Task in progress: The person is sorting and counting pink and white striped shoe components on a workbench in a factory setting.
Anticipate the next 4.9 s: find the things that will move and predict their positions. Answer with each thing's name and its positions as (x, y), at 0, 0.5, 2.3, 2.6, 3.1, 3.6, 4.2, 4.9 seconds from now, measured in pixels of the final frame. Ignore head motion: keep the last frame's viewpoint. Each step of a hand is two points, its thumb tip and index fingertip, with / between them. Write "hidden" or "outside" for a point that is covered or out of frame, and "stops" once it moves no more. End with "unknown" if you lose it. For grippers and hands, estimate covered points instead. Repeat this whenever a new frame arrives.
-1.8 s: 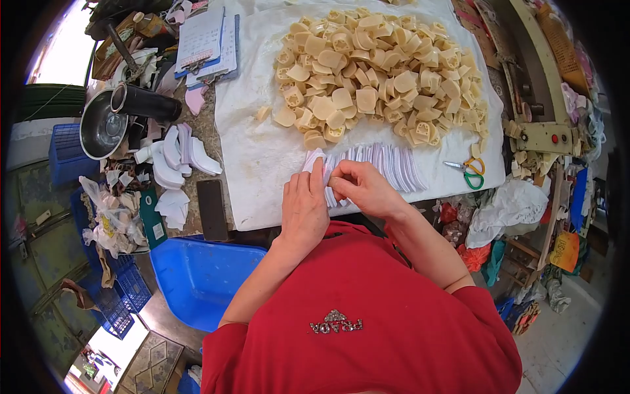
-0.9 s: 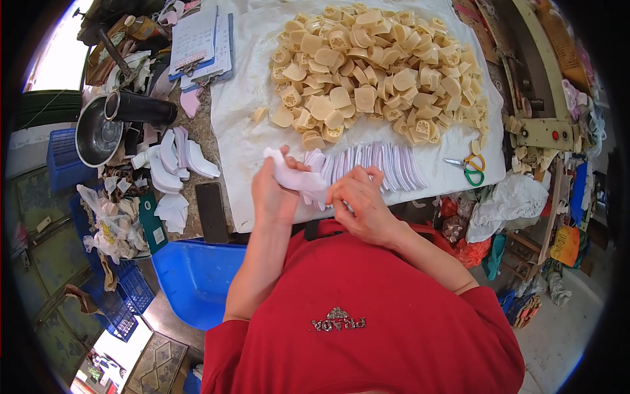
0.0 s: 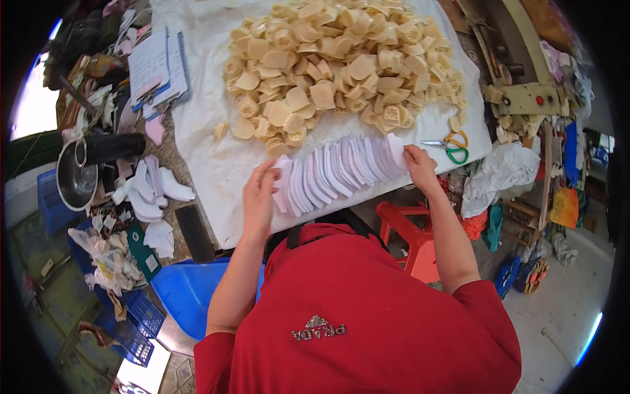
stack of curved pink-white shoe pieces: (174, 186) (171, 181) (277, 194) (273, 198) (272, 217) (258, 215) (274, 194) (254, 198)
left hand: (270, 171)/(276, 161) (187, 185)/(168, 191) (298, 203)/(287, 172) (293, 206)/(282, 173) (286, 197)/(297, 184) (251, 194)/(252, 175) (279, 205)/(276, 178) (227, 180)/(228, 163)
right hand: (405, 154)/(403, 151) (421, 147)/(421, 143) (299, 192)/(302, 192) (298, 197)/(302, 200) (291, 199)/(292, 200) (276, 209)/(281, 206) (286, 201)/(290, 202) (341, 210)/(341, 213)

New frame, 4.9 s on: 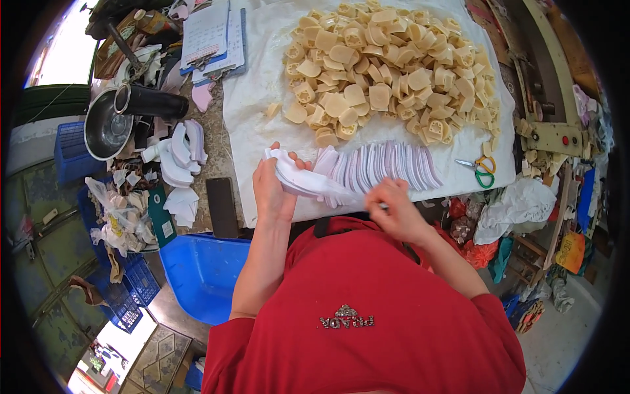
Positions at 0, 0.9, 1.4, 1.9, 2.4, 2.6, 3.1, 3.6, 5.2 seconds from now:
stack of curved pink-white shoe pieces: (301, 178) (306, 175) (296, 188) (265, 215) (269, 217) (285, 218) (277, 203) (295, 190) (275, 200)
left hand: (274, 157)/(276, 142) (311, 177)/(315, 154) (295, 184)/(300, 165) (257, 206)/(252, 187) (270, 222)/(259, 205) (281, 212)/(261, 195) (276, 199)/(278, 176) (304, 198)/(298, 174) (269, 180)/(281, 174)
right hand: (377, 208)/(377, 210) (318, 191)/(318, 167) (309, 190)/(304, 170) (308, 163)/(308, 153) (289, 189)/(293, 169) (294, 211)/(295, 204) (310, 197)/(309, 189) (302, 192)/(305, 193) (298, 217)/(297, 216)

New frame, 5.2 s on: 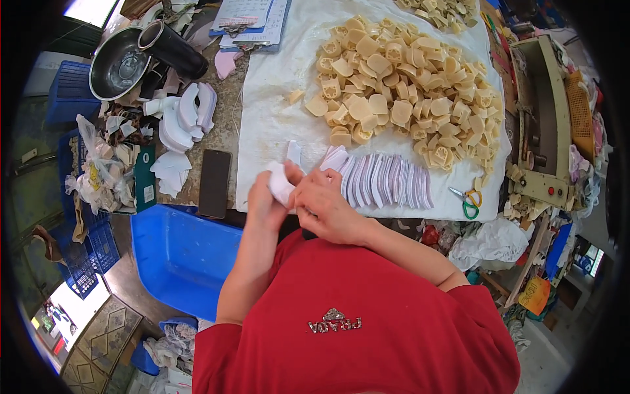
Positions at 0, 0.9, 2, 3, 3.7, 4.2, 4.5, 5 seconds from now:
stack of curved pink-white shoe pieces: (282, 185) (290, 158) (290, 158) (290, 158) (290, 158) hidden hidden hidden
stack of curved pink-white shoe pieces: (207, 105) (207, 105) (300, 173) (313, 177) (319, 186) (282, 154) (315, 163) (311, 159)
left hand: (273, 165)/(287, 162) (278, 132)/(264, 115) (285, 162)/(303, 145) (298, 157)/(322, 155) (309, 157)/(330, 159) (258, 127)/(275, 122) (317, 160)/(328, 139) (315, 166)/(323, 141)
right hand: (303, 207)/(303, 206) (401, 220)/(399, 206) (314, 184)/(307, 178) (322, 174)/(325, 166) (328, 173)/(328, 168) (409, 241)/(405, 232) (341, 179)/(346, 161) (321, 177)/(326, 160)

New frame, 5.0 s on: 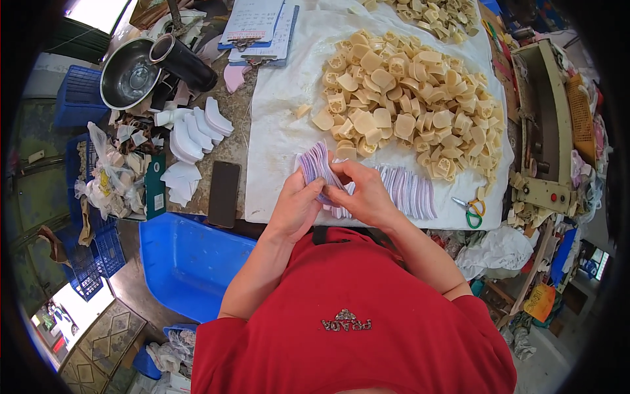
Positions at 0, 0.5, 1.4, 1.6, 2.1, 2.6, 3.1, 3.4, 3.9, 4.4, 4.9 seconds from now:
stack of curved pink-white shoe pieces: (319, 171) (318, 174) (281, 187) (296, 191) (289, 183) (309, 179) (316, 183) (311, 197) (288, 184) (308, 163) (303, 169)
left hand: (323, 179)/(330, 154) (316, 176)/(326, 160) (278, 191)/(268, 160) (303, 194)/(295, 157) (285, 171)/(299, 154) (312, 191)/(315, 161) (309, 197)/(314, 163) (315, 188)/(328, 181) (269, 161)/(285, 152) (322, 169)/(315, 159) (226, 115)/(210, 108)
right hand: (328, 189)/(333, 173) (333, 179)/(334, 166) (312, 178)/(318, 158) (311, 185)/(308, 179) (323, 186)/(324, 180) (320, 182)/(321, 181) (324, 188)/(327, 193) (319, 187)/(320, 189) (347, 216)/(343, 216) (400, 242)/(397, 225) (392, 212)/(389, 202)

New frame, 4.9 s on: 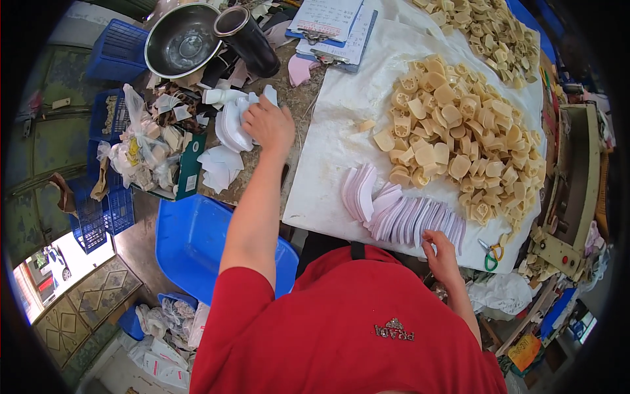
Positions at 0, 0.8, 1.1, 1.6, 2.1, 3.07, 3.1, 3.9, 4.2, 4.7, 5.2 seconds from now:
stack of curved pink-white shoe pieces: (270, 99) (351, 157) (376, 198) (385, 213) (386, 215) (374, 213) (379, 215) (375, 195) (394, 205) (390, 207) (384, 203)
left hand: (283, 108)/(266, 96) (352, 165)/(343, 148) (372, 210)/(370, 182) (377, 224)/(379, 195) (375, 223)/(381, 198) (360, 178)/(379, 177) (367, 182)/(386, 182) (370, 180)/(377, 166) (392, 206)/(402, 190) (385, 213)/(394, 190) (376, 208)/(386, 186)
right hand: (426, 244)/(426, 234) (401, 204)/(401, 194) (384, 204)/(384, 198) (392, 216)/(388, 218) (392, 218)/(389, 221) (397, 235)/(407, 218) (399, 230)/(412, 209) (425, 283)/(425, 271) (393, 224)/(404, 208) (389, 215)/(394, 202) (385, 216)/(391, 191)

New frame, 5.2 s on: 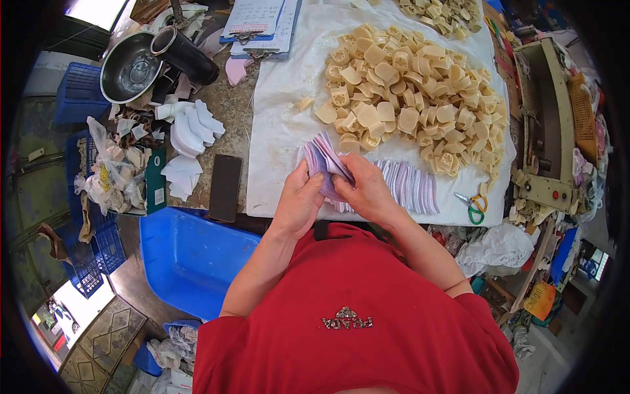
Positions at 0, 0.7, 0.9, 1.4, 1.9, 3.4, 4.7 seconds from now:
stack of curved pink-white shoe pieces: (326, 165) (272, 178) (286, 174) (307, 168) (303, 164) (330, 174) (311, 152)
left hand: (322, 174)/(328, 151) (279, 181)/(274, 160) (286, 186)/(287, 171) (296, 169)/(279, 152) (297, 164)/(313, 152) (335, 192)/(336, 175) (287, 151)/(285, 138)
right hand: (335, 181)/(336, 157) (315, 181)/(324, 166) (327, 178)/(334, 166) (332, 180)/(326, 171) (332, 191)/(328, 171) (426, 237)/(428, 233) (315, 161)/(322, 147)

